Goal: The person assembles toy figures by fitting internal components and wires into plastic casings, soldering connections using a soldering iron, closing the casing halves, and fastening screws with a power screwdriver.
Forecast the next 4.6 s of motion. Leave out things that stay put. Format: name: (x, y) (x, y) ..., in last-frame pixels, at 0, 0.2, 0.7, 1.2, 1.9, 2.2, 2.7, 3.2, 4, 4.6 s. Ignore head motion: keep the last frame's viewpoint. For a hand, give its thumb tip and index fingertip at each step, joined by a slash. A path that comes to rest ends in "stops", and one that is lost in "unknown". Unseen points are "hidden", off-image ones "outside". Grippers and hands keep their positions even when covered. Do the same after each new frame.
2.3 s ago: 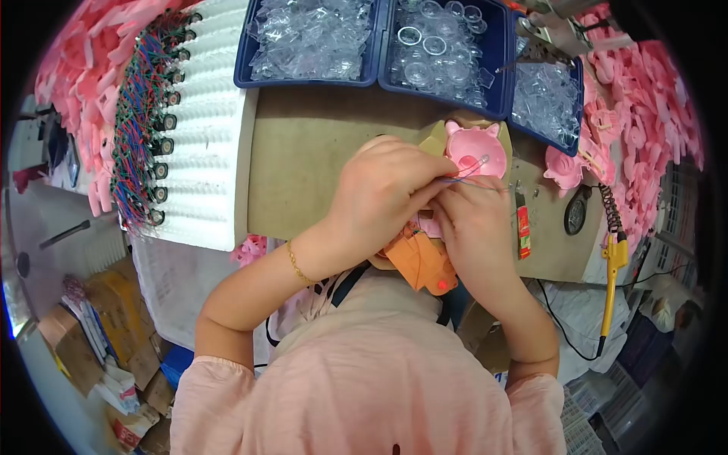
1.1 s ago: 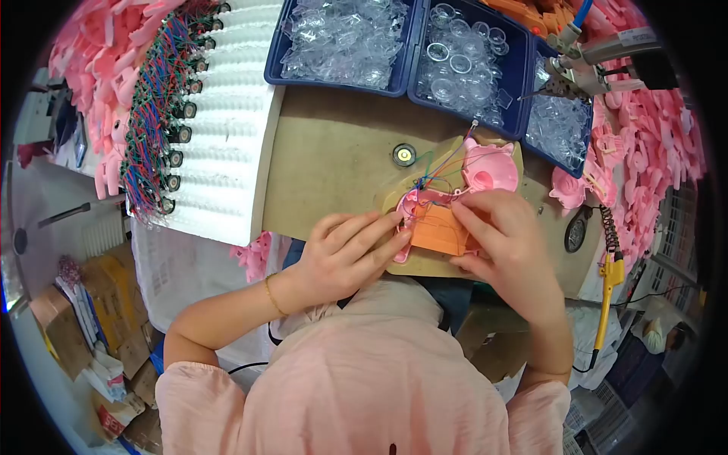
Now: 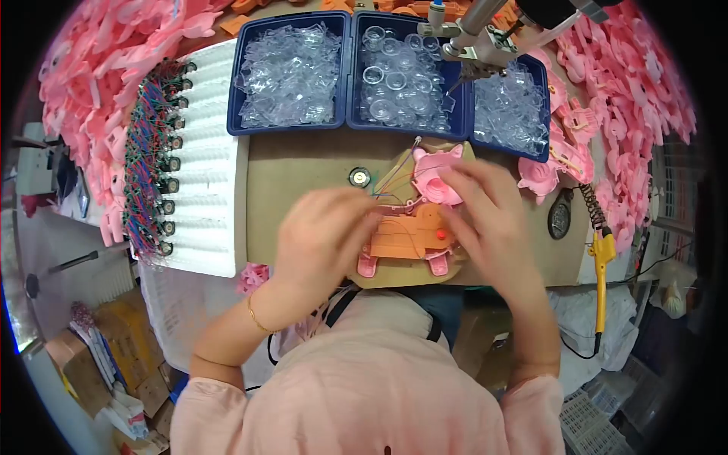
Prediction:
small round speaker with wire harness: (363, 180) (365, 187) (407, 176) (447, 209) (455, 193) (433, 193) stops
left hand: (374, 222)/(367, 205) (379, 203)/(362, 191) (392, 259)/(413, 233) (388, 262)/(408, 238) (395, 266)/(417, 242) (402, 272)/(424, 252) (406, 272)/(423, 255) (383, 263)/(399, 247) (402, 274)/(430, 258) (395, 281)/(423, 256)
right hand: (442, 213)/(449, 179) (418, 171)/(417, 157) (417, 183)/(415, 150) (456, 211)/(458, 192) (461, 197)/(467, 185) (448, 196)/(449, 181) (442, 197)/(446, 186) (472, 249)/(476, 242) (462, 267)/(469, 259) (461, 244)/(460, 235)

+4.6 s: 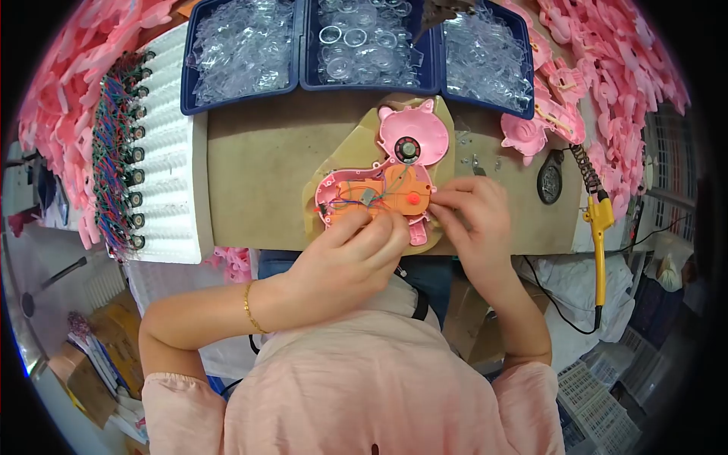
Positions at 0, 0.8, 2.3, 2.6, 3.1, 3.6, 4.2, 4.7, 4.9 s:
pink pony casing half with blue lever: hidden hidden (103, 26) (115, 84) (285, 121) (308, 194) (298, 158) (340, 172) (343, 176)
clear round plastic cap: hidden hidden hidden (470, 215) (438, 211) stops
left hand: (366, 255)/(396, 224) (370, 261)/(397, 225) (86, 35)/(82, 41) (76, 149)/(105, 117) (240, 236)/(237, 190) (283, 250)/(269, 169) (280, 195)/(285, 168) (332, 218)/(322, 190) (337, 221)/(327, 193)
right hand: (440, 209)/(438, 199) (441, 208)/(445, 199) (345, 128)/(332, 98) (462, 238)/(470, 203) (442, 227)/(453, 195) (383, 206)/(346, 124) (385, 267)/(374, 251) (378, 233)/(371, 217) (365, 225)/(355, 207)

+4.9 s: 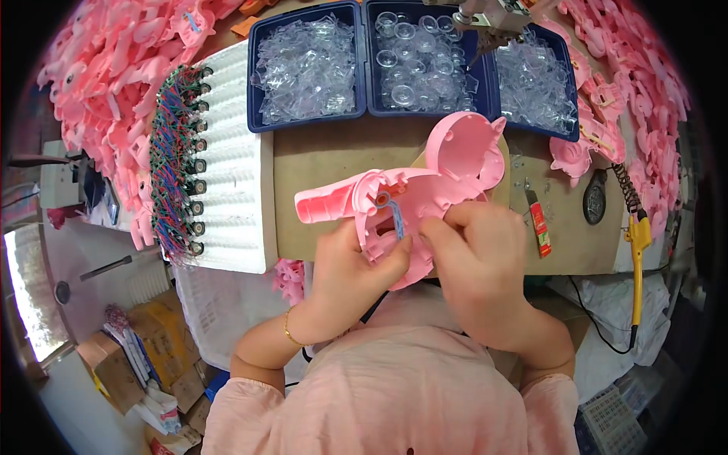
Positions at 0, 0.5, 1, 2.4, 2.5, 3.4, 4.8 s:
pink pony casing half with blue lever: (412, 199) (417, 201) (420, 203) (416, 225) (411, 215) (423, 199) (446, 214)
left hand: (406, 240)/(396, 214) (419, 244)/(411, 216) (422, 246)/(405, 210) (418, 275)/(429, 248) (416, 270)/(428, 247) (417, 271)/(452, 240) (370, 254)/(371, 231)
right hand: (432, 245)/(426, 229) (432, 242)/(440, 233) (434, 243)/(442, 236) (419, 236)/(422, 247) (440, 240)/(438, 225) (518, 207)/(525, 197) (449, 245)/(407, 195)

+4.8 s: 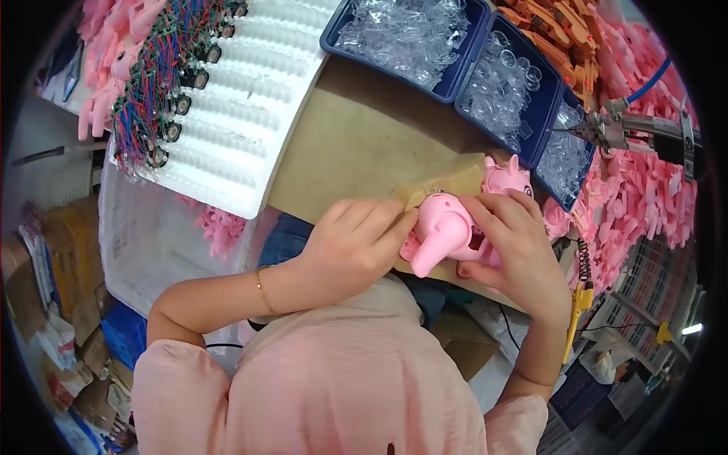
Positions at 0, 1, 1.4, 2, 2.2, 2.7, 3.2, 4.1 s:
black hanging power screwdriver: (665, 142) (665, 142) (665, 142) (665, 142) hidden hidden (696, 242) (673, 278)
left hand: (391, 238)/(407, 217) (464, 258)/(493, 217) (466, 259)/(486, 217) (473, 254)/(505, 215) (495, 265)/(511, 226) (505, 245)/(524, 202) (507, 247)/(522, 203) (490, 233)/(521, 197)
right hand: (474, 257)/(467, 202) (508, 285)/(497, 287) (506, 158)/(507, 162) (621, 195)/(610, 191) unknown

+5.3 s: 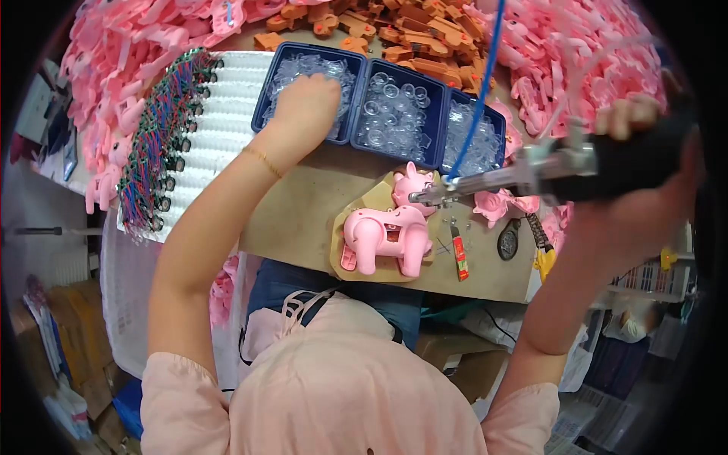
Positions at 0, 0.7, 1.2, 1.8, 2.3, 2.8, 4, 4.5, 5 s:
pink pony casing half with speaker socket: (389, 234) (389, 234) (389, 234) (389, 234) (389, 234) (389, 234) (389, 234) (387, 227) (350, 243)
pink pony casing half with blue lever: (395, 229) (395, 229) (395, 229) (395, 229) (395, 229) (395, 229) (395, 229) (407, 225) (353, 240)
black hanging power screwdriver: (614, 163) (605, 157) (536, 161) (572, 213) (605, 150) (496, 58) stops
clear plastic side window: hidden (317, 102) (341, 275) (343, 283) (346, 291) (386, 269) (392, 230) hidden hidden
clear plastic side window: hidden hidden hidden hidden hidden hidden hidden (463, 142) (375, 273)
left hand: (324, 101)/(325, 99) (326, 104)/(312, 113) (332, 287)/(330, 281) (355, 309)/(347, 304) (345, 305)/(340, 295) (388, 285)/(393, 270) (373, 256)/(384, 226) (397, 251)/(399, 203) (356, 276)/(355, 245)

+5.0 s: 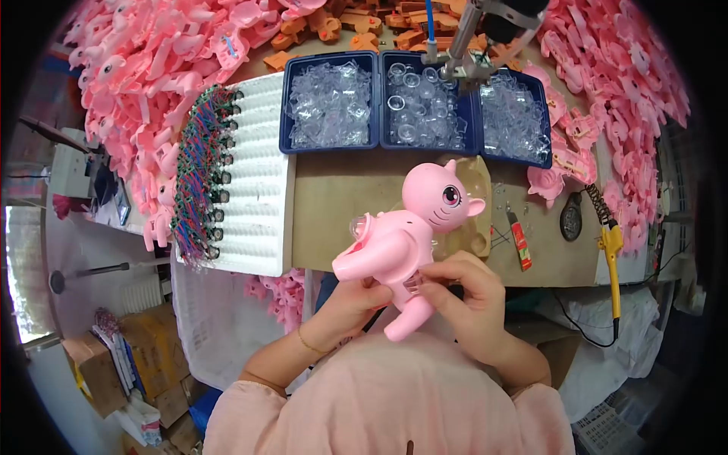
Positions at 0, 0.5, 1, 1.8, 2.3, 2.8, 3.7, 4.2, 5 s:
pink pony casing half with speaker socket: (403, 246) (389, 259) (416, 303) (394, 295) (408, 306) (438, 265) (388, 293) (314, 321) hidden
pink pony casing half with blue lever: (405, 242) (387, 267) (414, 284) (371, 288) (381, 300) (412, 267) (410, 279) (323, 300) hidden
clear round plastic cap: (362, 226) (335, 253) (387, 320) hidden hidden (424, 204) hidden hidden hidden
clear plastic side window: (414, 282) (380, 315) hidden hidden hidden hidden hidden hidden hidden
left hand: (396, 287)/(401, 250) (386, 329)/(376, 264) (403, 303)/(404, 260) (344, 285)/(388, 275) (400, 343)/(381, 209) (438, 332)/(447, 218) (416, 360)/(391, 240) (354, 374)/(289, 286) (317, 340)/(333, 318)
right hand: (422, 291)/(424, 271) (378, 325)/(386, 256) (538, 277)/(493, 222) (384, 339)/(380, 218) (390, 351)/(373, 251) (454, 303)/(458, 250) (398, 339)/(431, 249) (370, 351)/(358, 287) (576, 177)/(574, 175)

